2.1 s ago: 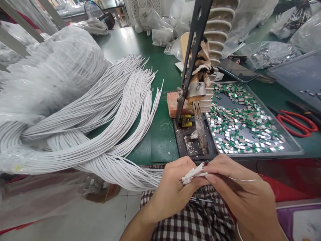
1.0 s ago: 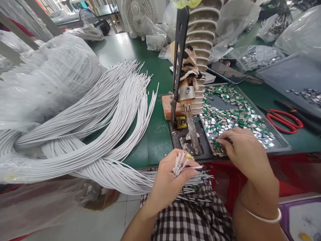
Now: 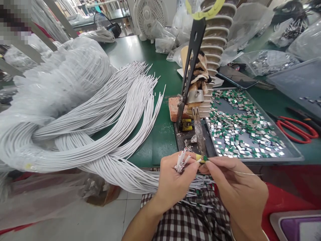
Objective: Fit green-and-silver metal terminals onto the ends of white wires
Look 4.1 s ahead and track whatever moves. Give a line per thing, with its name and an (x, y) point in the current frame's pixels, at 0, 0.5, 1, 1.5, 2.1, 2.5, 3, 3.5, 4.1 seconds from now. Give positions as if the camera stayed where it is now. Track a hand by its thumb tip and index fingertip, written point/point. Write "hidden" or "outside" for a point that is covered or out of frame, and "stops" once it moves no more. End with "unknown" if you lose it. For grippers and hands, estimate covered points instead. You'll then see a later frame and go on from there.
bundle of white wires: (181, 164) (179, 161) (179, 164) (180, 157) (179, 157) (185, 165) (161, 178) (175, 177) (170, 170)
thin solder wire: (243, 173) (242, 177) (244, 171) (241, 174) (237, 177) (241, 174) (218, 197) (231, 186) hidden
green-and-silver terminal: (205, 159) (205, 157) (206, 160) (200, 154) (199, 155) (205, 164) hidden hidden hidden
left hand: (195, 162)/(201, 173) (195, 159)/(200, 169) (195, 162)/(199, 171) (199, 163)/(195, 172) (198, 164)/(193, 170) (200, 170)/(199, 180) (168, 168)/(190, 169) (200, 178)/(195, 183) (196, 172)/(192, 178)
right hand: (211, 161)/(207, 160) (209, 164)/(205, 157) (214, 163)/(207, 168) (215, 162)/(209, 159) (210, 166)/(208, 163) (209, 164)/(207, 162) (182, 186)/(179, 185) (201, 178)/(192, 179) (224, 146)/(222, 149)

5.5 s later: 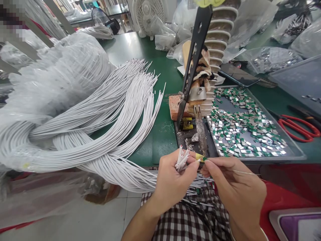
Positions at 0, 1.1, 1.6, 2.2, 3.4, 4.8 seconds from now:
bundle of white wires: (181, 161) (181, 156) (188, 162) (180, 154) (177, 164) (182, 175)
thin solder wire: (241, 172) (245, 176) (236, 169) (242, 176) (248, 177) (227, 168)
left hand: (196, 162)/(197, 169) (199, 158)/(198, 163) (201, 164)/(198, 170) (201, 159)/(196, 166) (193, 164)/(200, 176) (205, 174)/(202, 178)
right hand: (206, 160)/(206, 162) (212, 164)/(211, 159) (210, 159)/(205, 164) (215, 163)/(213, 158) (211, 167)/(212, 171) (208, 166)/(208, 181)

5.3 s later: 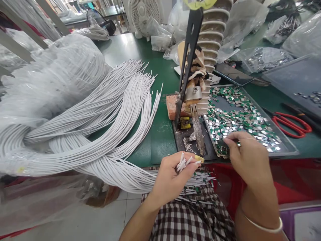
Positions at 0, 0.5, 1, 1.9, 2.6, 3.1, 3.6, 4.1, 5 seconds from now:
bundle of white wires: (182, 165) (182, 162) (179, 163) (183, 164) (177, 154) (175, 155) (183, 166) (192, 179) (182, 170)
thin solder wire: (246, 139) (240, 167) (253, 175) (236, 164) (241, 176) (240, 177) (241, 172) (240, 184) (249, 140)
green-and-silver terminal: hidden (204, 156) (207, 159) (206, 159) (199, 154) (197, 152) (204, 164) hidden hidden
left hand: (197, 162)/(200, 166) (196, 159)/(200, 166) (197, 159)/(199, 168) (199, 162)/(201, 170) (198, 158)/(195, 166) (198, 157)/(194, 166) (199, 168)/(201, 178) (206, 178)/(207, 186) (203, 169)/(204, 172)
right hand: (224, 137)/(223, 144) (208, 156)/(205, 157) (219, 160)/(208, 155) (213, 158)/(206, 164) (212, 162)/(211, 156) (208, 162)/(209, 156) (208, 162)/(207, 160) (204, 172)/(202, 176) (221, 137)/(224, 145)

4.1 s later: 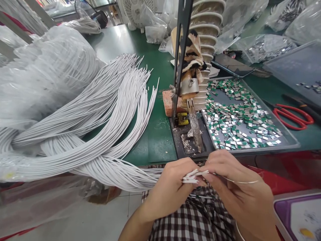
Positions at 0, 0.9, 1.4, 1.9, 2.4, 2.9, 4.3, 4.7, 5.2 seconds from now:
bundle of white wires: (191, 177) (180, 168) (177, 160) (175, 160) (172, 158) (179, 160) (174, 161) (153, 174) (173, 182)
thin solder wire: (241, 182) (249, 134) (239, 161) (243, 169) (240, 168) (234, 163) (241, 166) (251, 185) (231, 181)
left hand: (205, 176)/(207, 183) (202, 166)/(203, 169) (195, 156)/(198, 165) (194, 157)/(197, 165) (194, 155)/(196, 164) (198, 160)/(198, 168) (198, 164)/(194, 171) (166, 164)/(188, 167) (195, 179)/(194, 186)
right hand: (203, 170)/(200, 175) (221, 133)/(224, 140) (204, 154)/(203, 154) (213, 159)/(208, 154) (209, 160)/(205, 157) (207, 154)/(201, 159) (212, 157)/(205, 150) (200, 174)/(207, 179) (203, 175)/(195, 182)

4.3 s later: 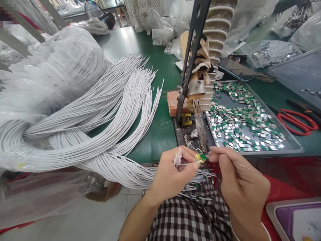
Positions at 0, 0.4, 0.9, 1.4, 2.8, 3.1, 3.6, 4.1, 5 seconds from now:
bundle of white wires: (178, 159) (157, 171) (176, 180) (181, 174) (184, 159) (183, 159) (175, 169) (168, 183) (180, 154)
thin solder wire: (244, 167) (253, 185) (234, 180) (235, 171) (243, 161) (242, 163) (226, 143) (232, 149) (248, 166)
green-and-silver terminal: hidden hidden hidden hidden (206, 153) (206, 153) (204, 167) (205, 185) (208, 155)
left hand: (201, 163)/(197, 170) (170, 162)/(191, 166) (198, 177)/(197, 184) (205, 173)/(202, 186) (197, 157)/(203, 167) (194, 155)/(200, 168) (190, 166)/(195, 181) (190, 179)/(194, 195) (192, 155)/(197, 167)
right hand: (215, 157)/(208, 150) (203, 173)/(210, 178) (206, 174)/(198, 181) (206, 170)/(206, 185) (210, 155)/(207, 154) (209, 154)/(206, 153) (201, 138)/(200, 143) unknown

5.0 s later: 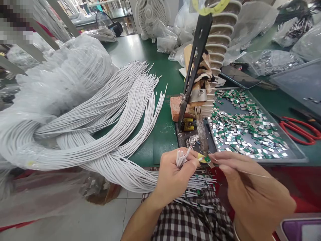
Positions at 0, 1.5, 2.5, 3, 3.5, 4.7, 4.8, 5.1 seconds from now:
bundle of white wires: (181, 159) (181, 156) (199, 184) (193, 179) (185, 170) (183, 162) (183, 162) (180, 163)
thin solder wire: (248, 173) (246, 176) (252, 194) (243, 176) (248, 140) (245, 172) (245, 173) (246, 180)
green-and-silver terminal: (209, 161) (201, 153) hidden hidden hidden hidden hidden hidden
left hand: (193, 160)/(198, 173) (197, 160)/(191, 172) (210, 186)/(210, 198) (210, 178)/(211, 186) (204, 171)/(205, 174) (200, 162)/(205, 172) (199, 162)/(205, 172) (198, 161)/(204, 171)
right hand: (219, 162)/(217, 161) (218, 162)/(214, 160) (211, 177)/(210, 177) (215, 175)/(213, 187) (228, 137)/(228, 143) (209, 158)/(210, 162) (208, 158)/(210, 162) (217, 161)/(209, 157)

